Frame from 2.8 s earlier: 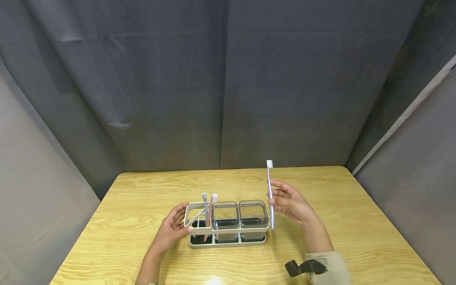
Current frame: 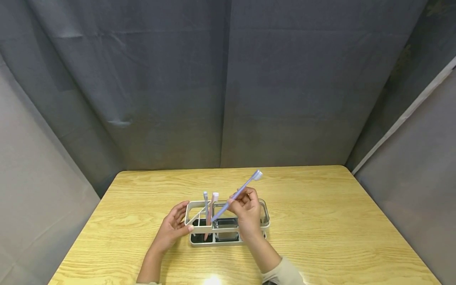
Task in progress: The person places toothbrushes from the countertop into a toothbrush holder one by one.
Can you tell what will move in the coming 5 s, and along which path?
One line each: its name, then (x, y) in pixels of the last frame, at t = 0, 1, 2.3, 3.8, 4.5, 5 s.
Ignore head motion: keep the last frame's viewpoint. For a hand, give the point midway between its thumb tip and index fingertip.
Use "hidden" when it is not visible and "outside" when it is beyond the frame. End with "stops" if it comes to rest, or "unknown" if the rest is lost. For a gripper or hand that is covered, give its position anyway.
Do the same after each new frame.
lavender toothbrush: (236, 196) (224, 202) (209, 216) stops
right hand: (240, 194) (228, 199) (216, 215) (214, 209) stops

